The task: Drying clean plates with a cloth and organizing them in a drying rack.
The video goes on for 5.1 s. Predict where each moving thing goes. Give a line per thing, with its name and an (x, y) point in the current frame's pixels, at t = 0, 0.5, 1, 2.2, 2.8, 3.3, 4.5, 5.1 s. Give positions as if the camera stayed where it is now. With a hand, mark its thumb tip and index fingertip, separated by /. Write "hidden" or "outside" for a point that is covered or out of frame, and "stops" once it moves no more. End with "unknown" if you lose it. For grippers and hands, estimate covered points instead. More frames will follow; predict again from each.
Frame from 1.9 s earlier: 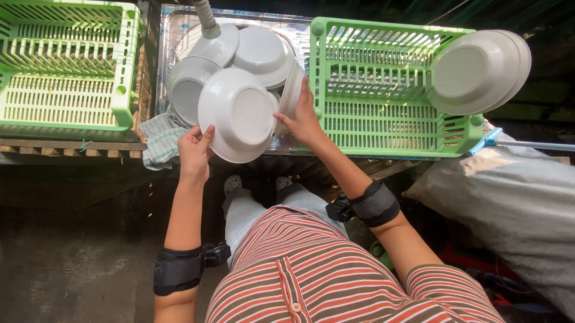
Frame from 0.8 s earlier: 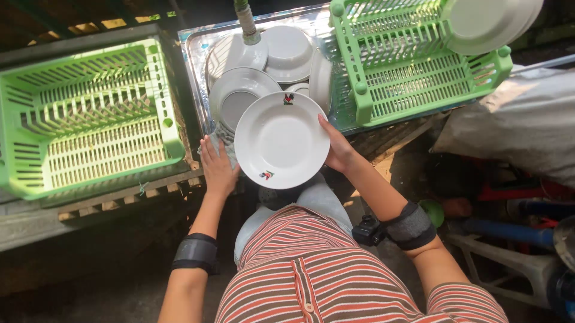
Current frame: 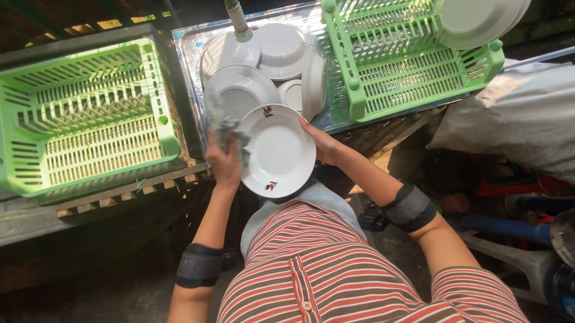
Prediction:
white deep plate with rooster motifs: (274, 151) (276, 143) (286, 130) (288, 145) (288, 145) (283, 157) (281, 130) (284, 144)
green and white checked cloth: (226, 130) (301, 123) (305, 139) (311, 137) (297, 129) (281, 124) (281, 167) (261, 162)
left hand: (233, 133)/(215, 119) (309, 152)/(304, 112) (308, 167)/(309, 134) (315, 162)/(313, 129) (300, 151)/(292, 120) (297, 142)/(276, 108) (275, 159)/(274, 157) (259, 153)/(247, 148)
right hand: (301, 116)/(281, 124) (319, 105)/(291, 112) (328, 99)/(300, 105) (327, 107)/(299, 117) (325, 105)/(297, 114) (310, 113)/(289, 123) (317, 95)/(296, 100) (305, 120)/(298, 109)

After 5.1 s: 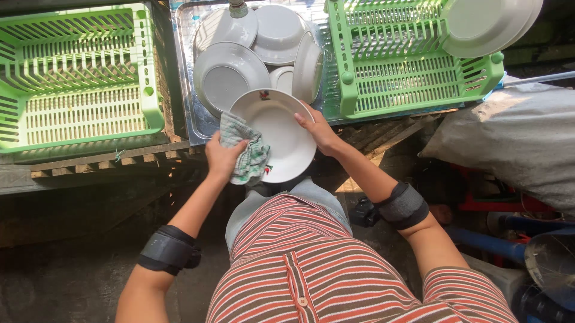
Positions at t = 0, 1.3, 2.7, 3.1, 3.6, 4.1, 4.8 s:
white deep plate with rooster motifs: (271, 135) (282, 129) (274, 136) (271, 141) (256, 137) (269, 148) (281, 162)
green and white checked cloth: (245, 150) (266, 153) (277, 121) (268, 125) (258, 168) (276, 114) (258, 128)
left hand: (246, 141)/(234, 134) (267, 145)/(261, 140) (235, 129)/(229, 116) (221, 134)/(244, 126) (201, 140)/(224, 131) (220, 142)/(242, 138) (239, 138)/(258, 140)
right hand: (295, 114)/(290, 103) (309, 101)/(299, 96) (311, 108)/(296, 109) (277, 142)/(278, 105) (251, 187)/(237, 161) (273, 133)/(259, 112) (262, 141)/(242, 106)

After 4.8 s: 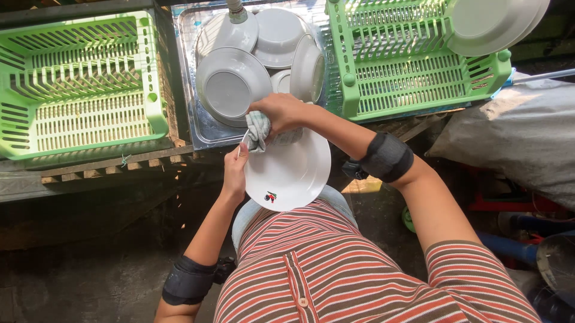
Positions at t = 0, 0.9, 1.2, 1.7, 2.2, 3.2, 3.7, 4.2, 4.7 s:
white deep plate with rooster motifs: (286, 165) (253, 139) (250, 130) (256, 122) (250, 138) (253, 144) (263, 151) stops
green and white checked cloth: (262, 131) (284, 126) (283, 142) (281, 158) (299, 136) (276, 150) (259, 171) (261, 158) (260, 161)
left hand: (243, 142)/(262, 143) (201, 133)/(224, 127) (205, 138)/(220, 128) (230, 153)/(232, 140) (211, 149)/(220, 139) (209, 141)/(229, 137) (213, 143)/(235, 141) stops
right hand: (266, 145)/(245, 110) (271, 124)/(271, 116) (273, 130)/(274, 127) (272, 147)/(275, 145) (290, 132)/(292, 121) (274, 162)/(269, 144) (261, 179)/(256, 167) (266, 165)/(258, 153) (266, 168)/(258, 156)

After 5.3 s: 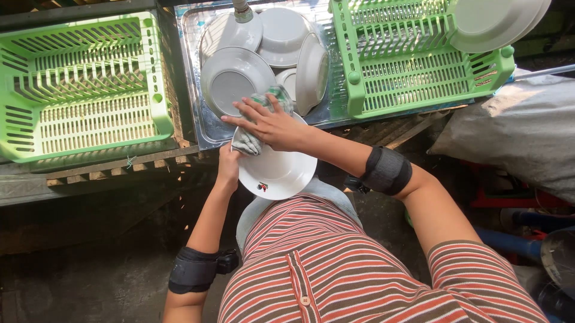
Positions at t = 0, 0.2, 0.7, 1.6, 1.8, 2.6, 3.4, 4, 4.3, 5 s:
white deep plate with rooster motifs: (274, 155) (277, 158) (270, 151) (262, 132) (256, 138) (281, 159) (283, 162) (289, 140) (295, 146) (282, 163)
green and white checked cloth: (259, 123) (260, 128) (277, 124) (286, 156) (288, 154) (273, 127) (285, 134) (299, 109) (275, 121) (278, 133)
left hand: (245, 152)/(252, 141) (248, 157)/(257, 143) (241, 164)/(248, 143) (252, 163)/(231, 143) (246, 166)/(225, 150) (245, 136)/(249, 129) (253, 139)/(260, 140) (244, 133)/(255, 129) (251, 135)/(255, 133) (242, 135)/(256, 144)
right hand: (260, 129)/(224, 119) (265, 143)/(232, 99) (273, 126)/(272, 108) (278, 154)/(281, 147) (280, 152)/(282, 141) (267, 121)/(258, 109) (290, 133)/(292, 118) (302, 112)/(311, 96) (287, 118)/(283, 95) (284, 132)/(293, 118)

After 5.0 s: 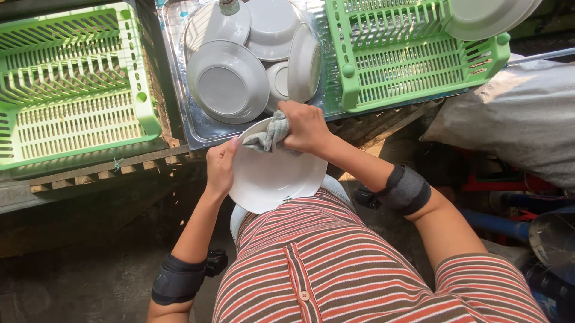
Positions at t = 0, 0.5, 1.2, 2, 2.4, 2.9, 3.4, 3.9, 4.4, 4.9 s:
white deep plate with rooster motifs: (277, 165) (275, 160) (274, 157) (273, 164) (279, 147) (281, 157) (277, 162) (282, 149) (284, 154) (282, 145)
green and white checked cloth: (271, 135) (294, 134) (259, 127) (295, 139) (284, 115) (269, 125) (299, 133) (285, 116) (274, 118) (304, 115)
left hand: (234, 139)/(249, 147) (222, 139)/(241, 140) (229, 122)/(250, 117) (223, 136)/(242, 137) (222, 135)/(242, 135) (229, 136)/(249, 130) (222, 149)/(243, 143) (221, 136)/(242, 138) (234, 133)/(253, 128) (230, 142)/(247, 133)
right hand: (278, 133)/(286, 119) (287, 137)/(298, 122) (273, 127)/(266, 109) (289, 142)/(299, 128) (285, 118)/(294, 99) (274, 129)/(278, 108) (293, 139)/(304, 125) (285, 120)/(298, 101) (275, 127)/(284, 103) (298, 124)/(312, 109)

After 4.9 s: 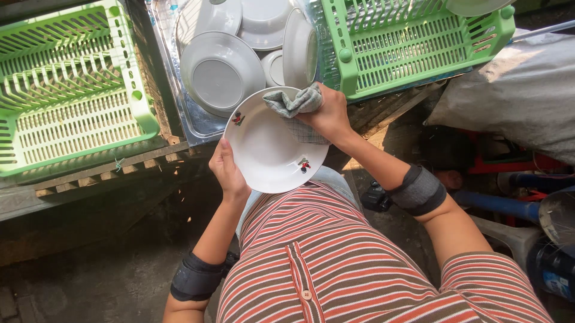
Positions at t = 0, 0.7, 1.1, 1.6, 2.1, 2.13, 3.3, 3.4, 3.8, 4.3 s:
white deep plate with rooster motifs: (276, 140) (276, 154) (276, 153) (270, 152) (271, 140) (271, 140) (272, 146) (269, 143) (266, 141) (271, 144)
green and white checked cloth: (296, 108) (266, 117) (273, 111) (289, 116) (263, 100) (264, 99) (261, 110) (264, 103) (284, 101) (268, 102)
left hand: (222, 141)/(238, 130) (237, 119)/(250, 108) (227, 127)/(238, 118) (214, 138)/(225, 132) (235, 122)/(240, 108) (233, 122)/(238, 109) (238, 132)/(243, 113) (233, 134)/(234, 115) (226, 142)/(226, 129) (235, 134)/(237, 112)
right hand: (290, 117)/(303, 100) (272, 125)/(273, 99) (272, 120)/(287, 99) (287, 123)/(299, 106) (265, 108)/(273, 84) (266, 108)/(274, 84) (265, 115)/(273, 88) (267, 113)/(283, 91) (279, 108)/(295, 90) (269, 115)/(280, 90)

